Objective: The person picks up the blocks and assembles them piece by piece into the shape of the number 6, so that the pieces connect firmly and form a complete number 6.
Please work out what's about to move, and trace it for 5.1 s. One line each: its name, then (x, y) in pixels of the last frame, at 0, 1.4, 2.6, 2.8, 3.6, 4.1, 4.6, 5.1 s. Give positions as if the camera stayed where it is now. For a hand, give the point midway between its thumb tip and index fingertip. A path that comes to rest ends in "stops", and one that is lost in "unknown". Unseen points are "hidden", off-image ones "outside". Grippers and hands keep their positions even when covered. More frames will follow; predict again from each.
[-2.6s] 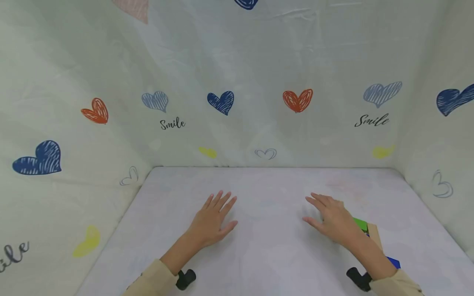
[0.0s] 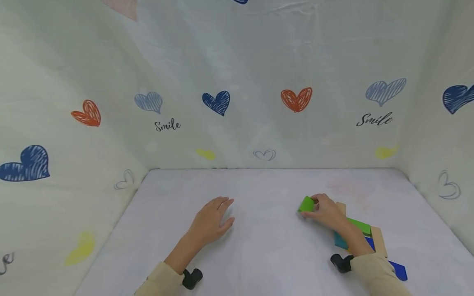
green rectangular block: (307, 205) (245, 214) (240, 215) stops
right hand: (306, 208) (241, 218) (239, 215) (245, 211) (303, 200) (330, 202) (342, 206) (342, 207)

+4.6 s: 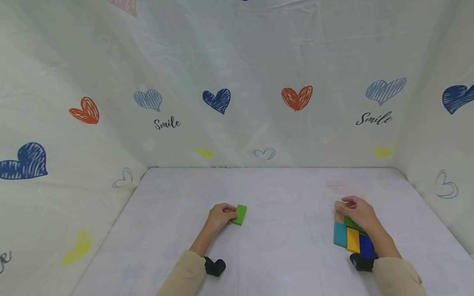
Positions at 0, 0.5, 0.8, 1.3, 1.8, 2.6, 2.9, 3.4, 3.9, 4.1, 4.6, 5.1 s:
plain wooden block: (339, 215) (339, 214) (339, 214) (338, 213) (327, 211) (298, 207) (288, 205) (273, 201) (260, 198) (258, 198) (256, 197) (254, 196)
right hand: (341, 204) (341, 206) (340, 206) (342, 205) (332, 205) (303, 201) (293, 198) (281, 196) (267, 195) (266, 195) (263, 197) (260, 195)

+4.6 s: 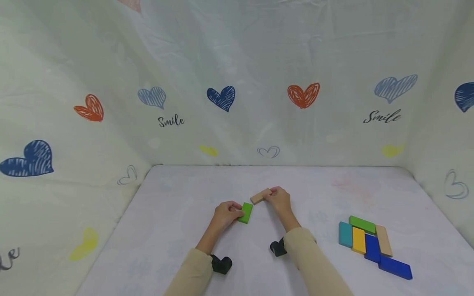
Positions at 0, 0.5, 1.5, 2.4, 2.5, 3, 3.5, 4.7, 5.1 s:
right hand: (267, 195) (264, 194) (261, 192) (261, 192) (261, 192) (266, 195) (284, 203) (338, 224) (343, 230)

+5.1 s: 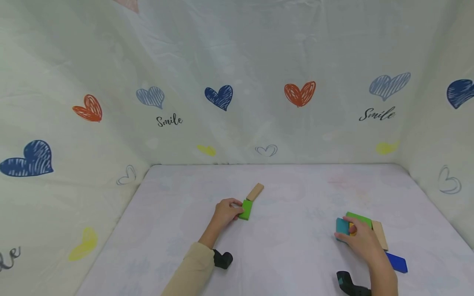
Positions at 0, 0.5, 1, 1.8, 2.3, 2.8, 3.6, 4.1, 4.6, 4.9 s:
teal rectangular block: (342, 229) (342, 229) (342, 229) (342, 229) (335, 225) (312, 222) (284, 227) (268, 233) (253, 231) (248, 229)
right hand: (340, 226) (340, 227) (340, 228) (339, 228) (332, 225) (308, 224) (279, 229) (263, 235) (252, 237) (248, 238)

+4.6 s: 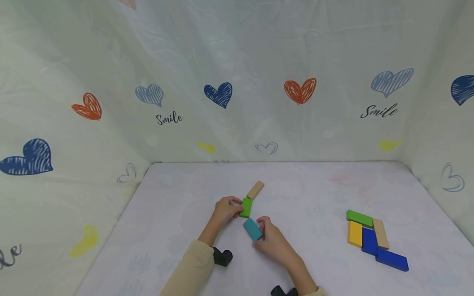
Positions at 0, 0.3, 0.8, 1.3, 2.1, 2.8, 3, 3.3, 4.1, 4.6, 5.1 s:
left hand: (241, 208) (241, 208) (240, 208) (241, 207) (240, 207) (240, 207) (240, 207) (237, 208) (236, 225) (240, 227) (241, 228)
right hand: (252, 235) (248, 237) (249, 237) (249, 237) (249, 236) (249, 236) (249, 236) (249, 236) (250, 234) (263, 233) (320, 220)

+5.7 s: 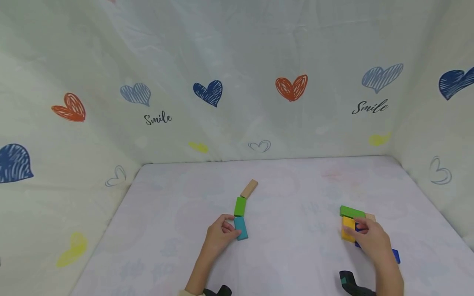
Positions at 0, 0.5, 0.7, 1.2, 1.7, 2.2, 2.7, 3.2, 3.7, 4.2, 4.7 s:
yellow rectangular block: (348, 229) (348, 228) (347, 228) (344, 230) (342, 231) (334, 219) (315, 216) (296, 221) (277, 231) (261, 241) (256, 243)
right hand: (350, 224) (350, 225) (349, 226) (347, 228) (345, 230) (338, 218) (317, 214) (296, 220) (276, 229) (258, 243) (251, 247)

